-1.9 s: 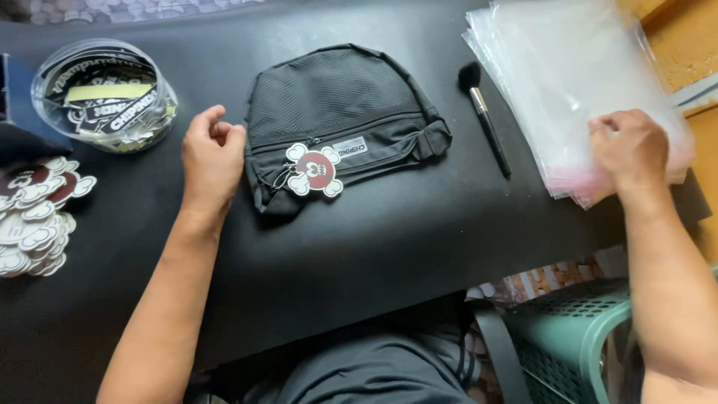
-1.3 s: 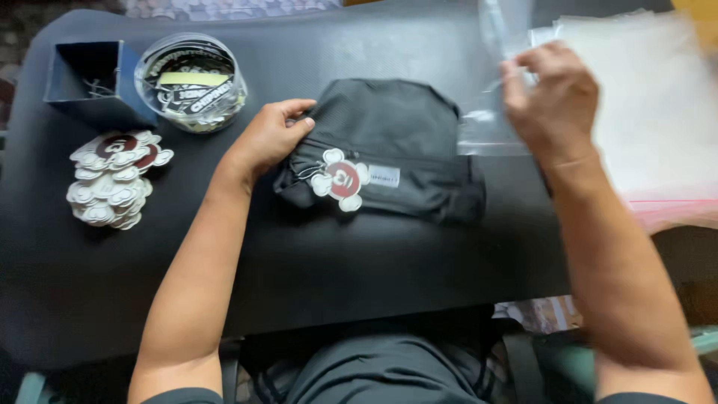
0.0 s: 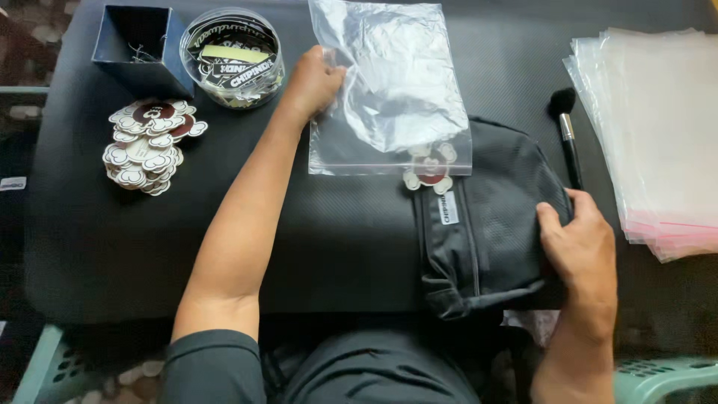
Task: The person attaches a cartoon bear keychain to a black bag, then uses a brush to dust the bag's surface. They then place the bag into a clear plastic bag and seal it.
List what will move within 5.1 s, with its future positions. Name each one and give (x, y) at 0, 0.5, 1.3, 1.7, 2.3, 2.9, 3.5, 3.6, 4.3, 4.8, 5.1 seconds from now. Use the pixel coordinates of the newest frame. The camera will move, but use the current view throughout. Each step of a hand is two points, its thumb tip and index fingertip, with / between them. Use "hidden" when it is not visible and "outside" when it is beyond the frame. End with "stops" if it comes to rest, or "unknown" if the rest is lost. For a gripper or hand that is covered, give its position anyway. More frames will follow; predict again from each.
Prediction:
black pouch with cartoon tag: (491, 215) (512, 216) (515, 225) (508, 235) (494, 247) (485, 247) (448, 219) (433, 202) (417, 150) (414, 147) (409, 137)
clear plastic bag: (387, 88) (391, 86) (387, 71) (392, 70) (397, 73) (394, 72) (411, 79) (417, 79) (412, 79) (406, 81) (406, 80)
left hand: (342, 68)/(333, 58) (416, 177)/(399, 134) (404, 132)/(400, 124) (430, 106)/(415, 123) (432, 140)/(433, 133) (435, 126)/(432, 126) (442, 147)/(438, 147) (442, 152)/(439, 152) (436, 152)/(432, 150) (367, 173)/(346, 146) (352, 169)/(343, 152)
right hand: (545, 206)/(560, 195) (567, 230)/(576, 211) (559, 258)/(587, 243) (552, 276)/(575, 261) (540, 288)/(559, 280) (536, 279)/(558, 261) (498, 242)/(508, 228) (495, 224)/(496, 213) (479, 169)/(488, 149) (463, 241)/(494, 167) (475, 198)/(482, 170)

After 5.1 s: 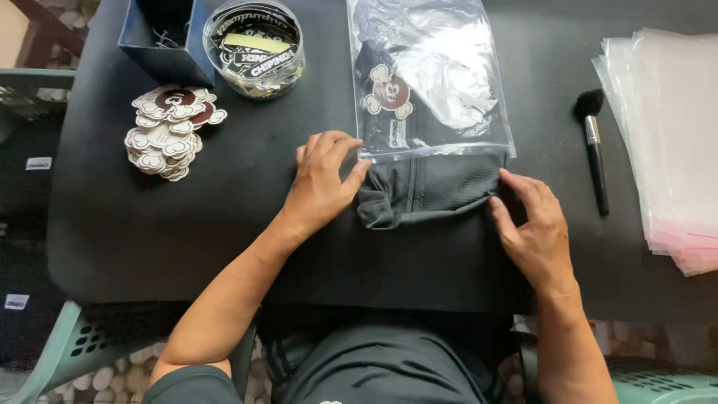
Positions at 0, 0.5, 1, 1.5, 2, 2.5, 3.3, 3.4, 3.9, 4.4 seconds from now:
black pouch with cartoon tag: (429, 135) (426, 117) (426, 117) (424, 112) (432, 97) (430, 88) (434, 82) (434, 79) (429, 82) (427, 97)
clear plastic bag: (429, 76) (422, 68) (422, 68) (425, 72) (430, 67) (429, 63) (432, 67) (433, 63) (428, 74) (426, 97)
left hand: (368, 165)/(360, 147) (366, 167)/(364, 143) (394, 226)/(370, 158) (370, 170)/(357, 147) (360, 146)/(368, 133) (363, 145)/(369, 129) (366, 140)/(373, 129) (366, 144)/(367, 123) (362, 164)/(368, 150) (370, 194)/(375, 168)
right hand: (492, 200)/(501, 172) (497, 166)/(518, 131) (485, 153)/(499, 119) (471, 191)/(503, 131) (462, 172)/(457, 158) (465, 156)/(462, 144) (460, 156)/(453, 145) (463, 151)/(457, 139) (460, 148)/(467, 136) (471, 184)/(490, 138)

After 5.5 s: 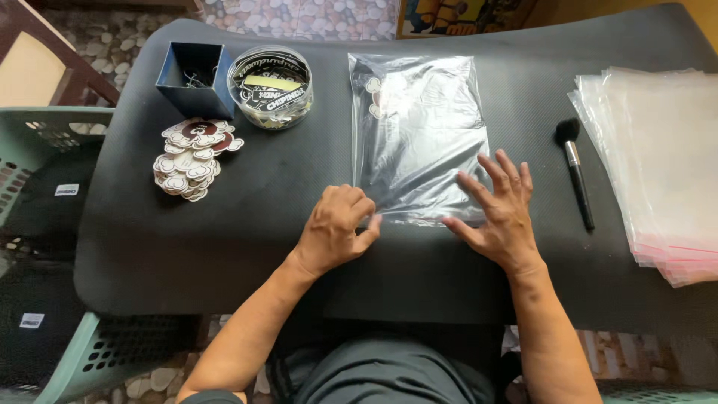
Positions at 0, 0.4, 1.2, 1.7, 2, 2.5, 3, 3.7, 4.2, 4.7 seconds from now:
clear plastic bag: (420, 137) (419, 137) (418, 139) (418, 139) (417, 139) (420, 137) (420, 137) (405, 136) (402, 132) (401, 132)
yellow-backed sticker: (271, 83) (271, 83) (271, 83) (271, 83) (271, 83) (271, 83) (271, 83) (271, 83) (258, 82) (259, 70)
left hand: (381, 216)/(367, 217) (383, 211)/(399, 200) (375, 199)/(389, 199) (371, 206)/(380, 208) (367, 211)/(381, 209) (359, 213)/(383, 208) (355, 219)/(372, 216) (369, 218)/(374, 206) (364, 214)/(363, 212) (361, 212)/(359, 213)
right hand: (440, 221)/(459, 176) (440, 224)/(440, 187) (456, 205)/(441, 196) (471, 208)/(456, 199) (487, 230)/(501, 193) (503, 214)/(505, 190) (501, 215)/(504, 191) (333, 105)/(331, 100) (275, 74)/(290, 90) (274, 60)/(273, 72)

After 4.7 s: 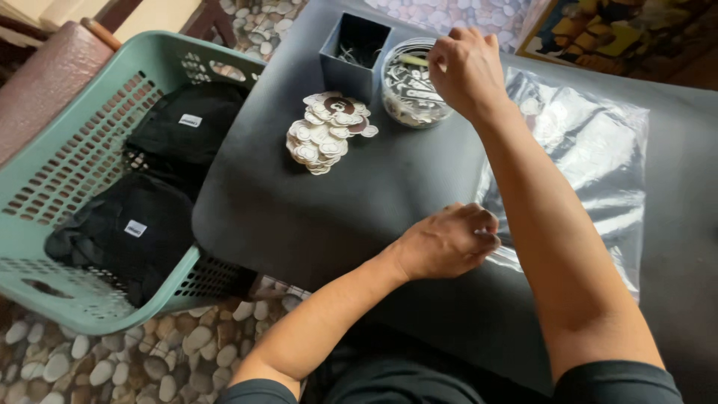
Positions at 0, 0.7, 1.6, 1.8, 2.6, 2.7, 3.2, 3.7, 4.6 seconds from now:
clear plastic bag: (572, 177) (586, 186) (602, 192) (603, 192) (581, 187) stops
yellow-backed sticker: (417, 61) hidden hidden hidden (624, 207) stops
left hand: (488, 245)/(485, 245) (544, 243)/(555, 234) (550, 249)/(566, 250) (518, 253)/(544, 252) (484, 249)/(504, 255) (485, 249)/(506, 256) (482, 252)/(499, 258) (590, 309)/(610, 292) (621, 295)/(610, 295)
right hand: (441, 56)/(434, 68) (612, 296)/(618, 294) (539, 282)/(565, 253) (578, 317)/(578, 298) (631, 293)/(641, 269) (631, 294)/(644, 269) (629, 295)/(647, 270) (626, 293)/(644, 272) (629, 294)/(640, 273)

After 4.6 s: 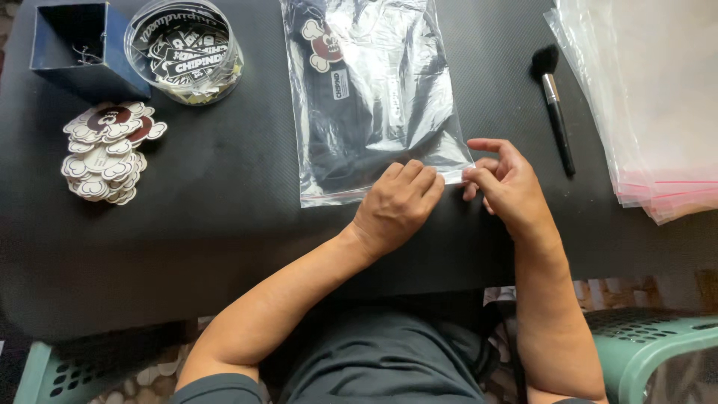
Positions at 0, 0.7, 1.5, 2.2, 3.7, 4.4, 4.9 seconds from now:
left hand: (438, 181)/(434, 184) (437, 176)/(432, 185) (435, 175)/(430, 184) (432, 176)/(429, 184) (427, 173)/(426, 188) stops
right hand: (466, 171)/(472, 146) (470, 165)/(472, 147) (461, 175)/(460, 171) (468, 175)/(465, 167) (485, 160)/(490, 140) (474, 172)/(480, 137) (480, 172)/(481, 144)

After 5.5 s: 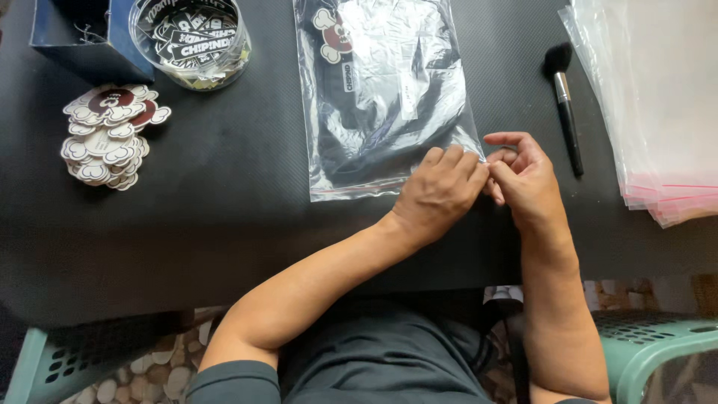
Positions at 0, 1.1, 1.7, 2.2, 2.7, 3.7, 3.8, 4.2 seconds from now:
left hand: (479, 171)/(474, 174) (477, 165)/(472, 172) (471, 166)/(464, 178) (435, 174)/(429, 183) (426, 184)/(423, 188) (432, 165)/(425, 173) (434, 165)/(428, 171) (436, 173)/(434, 175)
right hand: (490, 164)/(490, 137) (486, 165)/(488, 142) (485, 164)/(490, 135) (483, 165)/(488, 139) (481, 178)/(483, 169) (466, 188)/(479, 165) (464, 186)/(476, 165) (473, 182)/(470, 173)

